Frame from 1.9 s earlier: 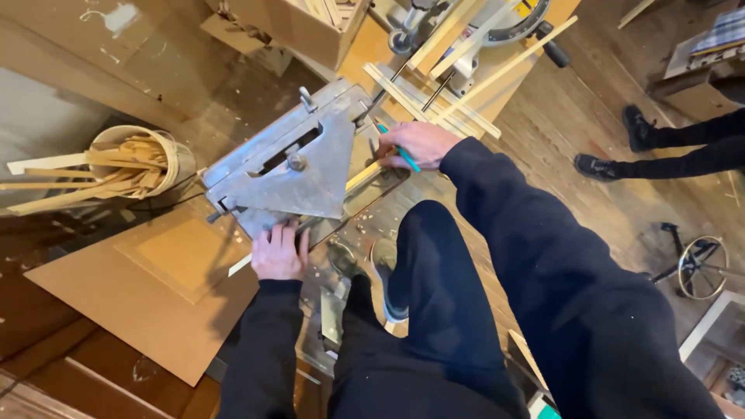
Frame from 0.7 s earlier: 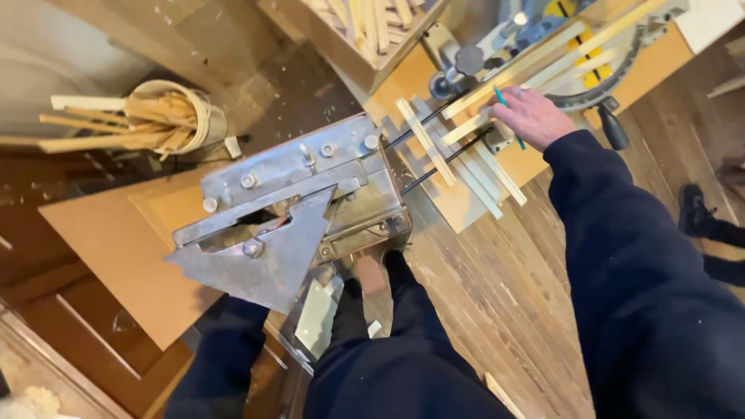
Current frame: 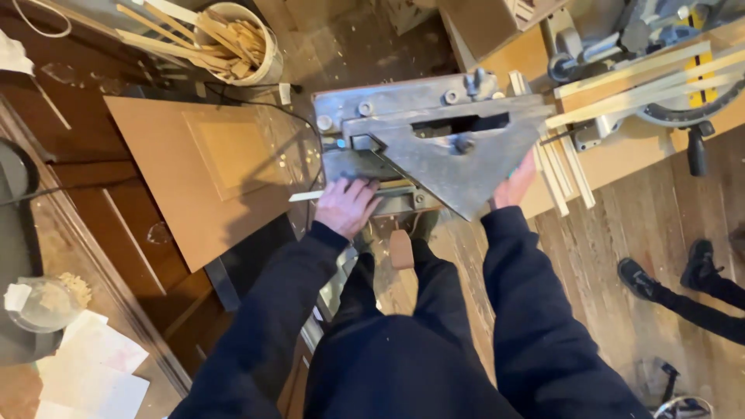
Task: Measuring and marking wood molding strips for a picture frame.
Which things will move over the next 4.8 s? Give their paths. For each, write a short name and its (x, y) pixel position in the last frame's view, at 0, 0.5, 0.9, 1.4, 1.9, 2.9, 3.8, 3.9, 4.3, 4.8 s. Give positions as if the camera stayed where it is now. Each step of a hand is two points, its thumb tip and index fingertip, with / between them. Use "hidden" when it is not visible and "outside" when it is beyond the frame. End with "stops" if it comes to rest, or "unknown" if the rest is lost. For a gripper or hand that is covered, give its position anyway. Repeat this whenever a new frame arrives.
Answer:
right hand: (517, 147)/(515, 134) (509, 147)/(508, 144) (508, 149)/(507, 146) (492, 156)/(508, 140) (502, 149)/(504, 139) (507, 147)/(508, 141) (513, 144)/(501, 147) (511, 142)/(499, 145) (511, 150)/(507, 153) (492, 161)/(504, 149)

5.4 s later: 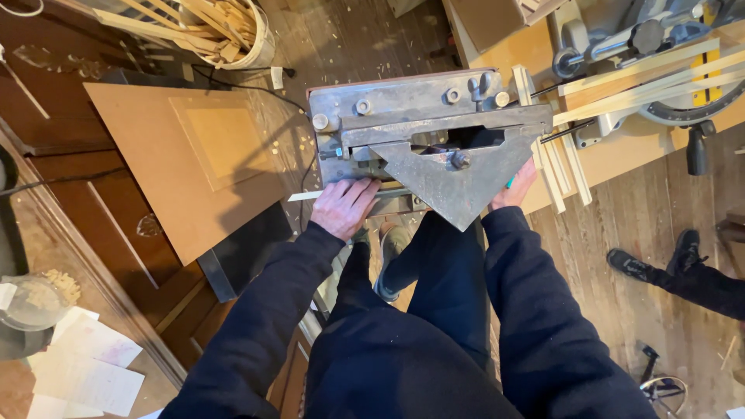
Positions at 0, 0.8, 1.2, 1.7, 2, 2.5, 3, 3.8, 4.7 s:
teal pencil: (511, 182) (516, 168) (512, 181) (512, 180) (512, 182) (514, 175) (516, 173) hidden outside
short mitered wood strip: (384, 189) (385, 186) (386, 190) (385, 189) (385, 189) (387, 190) (364, 196) (317, 362) outside
left hand: (373, 201)/(377, 181) (373, 199)/(377, 181) (373, 200)/(379, 181) (373, 201)/(378, 181) (373, 201)/(378, 181) (372, 200)/(378, 184) (364, 205)/(362, 185) (322, 363)/(325, 334) outside
right hand: (484, 164)/(505, 149) (510, 147)/(509, 142) (487, 162)/(506, 150) (492, 161)/(507, 148) (491, 160)/(507, 148) (517, 145)/(502, 148) (512, 149)/(512, 136) (546, 175)/(541, 155) outside/(405, 401)

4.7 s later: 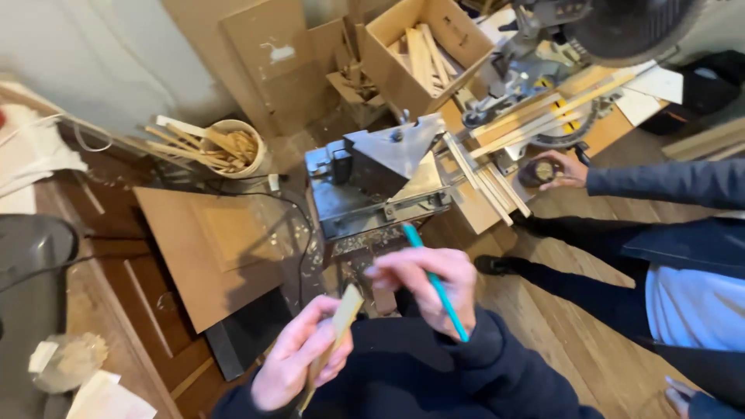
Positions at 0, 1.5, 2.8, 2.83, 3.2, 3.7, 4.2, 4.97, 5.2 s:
teal pencil: (435, 283) (523, 203) (479, 155) (479, 156) (479, 154) (471, 158) (529, 137) (494, 102) (526, 220)
short mitered wood strip: (329, 347) (465, 180) (442, 120) (439, 118) (428, 109) (426, 109) (488, 61) (477, 42) (498, 182)
left hand: (328, 328)/(348, 318) (451, 166)/(461, 147) (442, 134)/(441, 105) (441, 131)/(441, 101) (432, 113)/(431, 78) (433, 116)/(435, 82) (444, 118)/(404, 43) (415, 266)/(416, 237) (473, 261)/(472, 237)
right hand: (400, 255)/(383, 260) (504, 206)/(470, 183) (436, 152)/(446, 138) (435, 152)/(446, 138) (427, 147)/(441, 128) (419, 149)/(439, 130) (491, 119)/(498, 107) (475, 82)/(482, 72) (500, 208)/(507, 195)

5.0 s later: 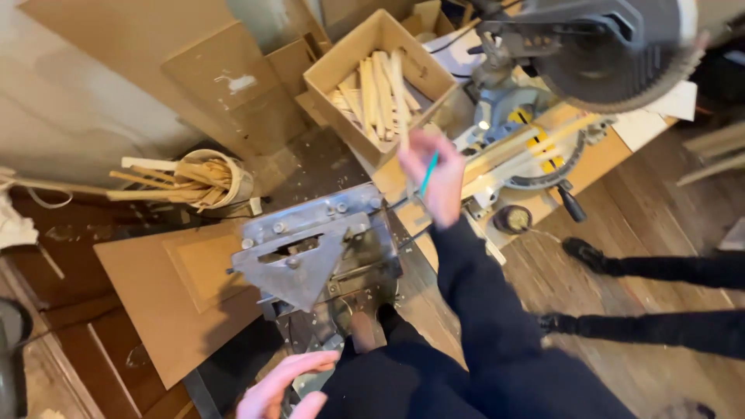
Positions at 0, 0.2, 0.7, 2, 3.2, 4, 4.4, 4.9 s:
teal pencil: (428, 175) (477, 301) (602, 388) (638, 358) (611, 395) outside outside (686, 292)
short mitered wood strip: (402, 111) (446, 256) (584, 355) (611, 332) (584, 365) outside outside (665, 289)
mate gourd with metal straw: (512, 220) (512, 220) (512, 220) (674, 384) outside outside outside (689, 269)
left hand: (321, 396)/(323, 361) (393, 378)/(397, 344) (532, 285)/(508, 238) (670, 412)/(652, 346) outside outside outside/(680, 395) (594, 266)/(584, 228)
right hand: (404, 156)/(413, 141) (447, 289)/(456, 270) (575, 374)/(586, 360) (610, 353)/(615, 336) (583, 388)/(590, 369) outside/(636, 415) outside/(646, 365) (651, 284)/(663, 253)

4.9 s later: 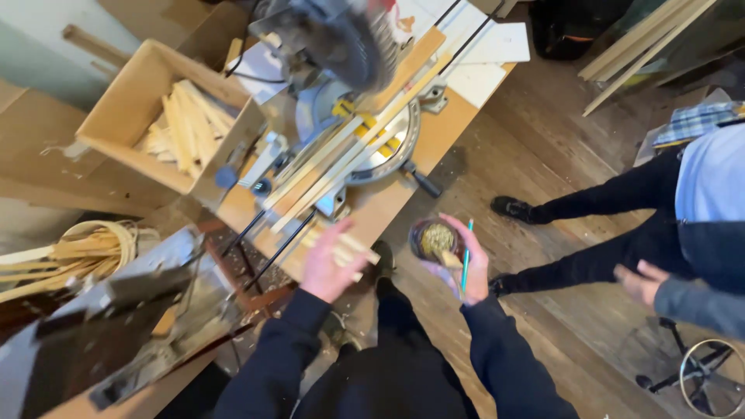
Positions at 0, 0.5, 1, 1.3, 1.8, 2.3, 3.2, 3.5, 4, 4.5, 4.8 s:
teal pencil: (467, 256) (465, 145) (456, 147) (460, 153) (504, 199) (402, 234) outside outside outside outside outside
short mitered wood strip: (448, 258) (454, 142) (444, 142) (446, 148) (494, 195) (387, 248) outside outside outside outside outside
long wood molding strip: (362, 142) (384, 119) (387, 120) (387, 118) (367, 129) (341, 226) outside outside outside outside outside
mate gourd with metal straw: (434, 240) (451, 116) (443, 117) (443, 122) (421, 115) stops
left hand: (368, 258)/(351, 220) (315, 201)/(308, 181) (313, 201)/(310, 190) (313, 196)/(311, 191) (316, 193)/(312, 188) (276, 304)/(273, 292) outside outside outside outside outside
right hand: (429, 259)/(445, 219) (433, 146)/(456, 120) (427, 148)/(448, 120) (430, 157)/(453, 125) (473, 194)/(485, 175) (378, 234)/(359, 214) outside outside outside outside outside

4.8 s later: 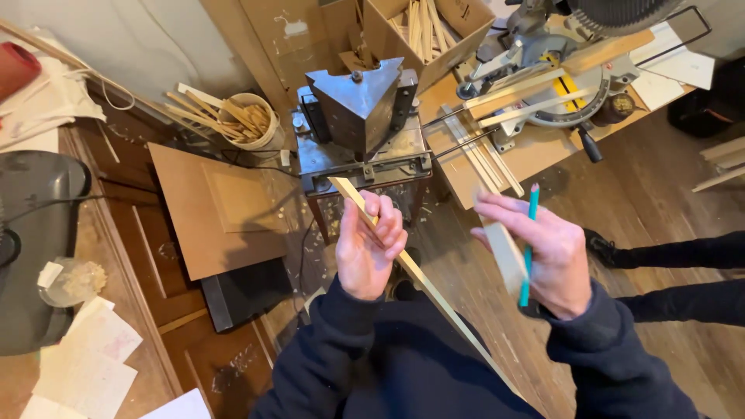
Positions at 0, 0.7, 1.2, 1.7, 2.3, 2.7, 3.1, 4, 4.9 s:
teal pencil: (529, 246) (480, 286) (465, 299) (476, 319) (477, 332) (476, 339) (478, 345) (486, 318) (503, 300)
short mitered wood strip: (502, 247) (415, 249) (400, 244) (405, 265) (403, 283) (403, 293) (397, 301) (402, 303) (347, 272)
long wood molding strip: (421, 285) (430, 286) (416, 261) (420, 277) (418, 293) (417, 303) (397, 290) (428, 314) (405, 278)
left hand: (347, 199)/(369, 214) (383, 199)/(398, 198) (363, 209)/(388, 211) (376, 248)/(400, 249) (378, 268)/(403, 268) (378, 280)/(403, 281) (435, 352)/(406, 303) (433, 320)/(445, 279) (349, 270)/(333, 251)
right hand: (477, 238)/(482, 204) (425, 292)/(426, 247) (420, 282)/(429, 263) (424, 296)/(439, 281) (424, 308)/(439, 297) (421, 318)/(438, 307) (420, 331)/(444, 316) (413, 332)/(410, 294) (446, 326)/(447, 273)

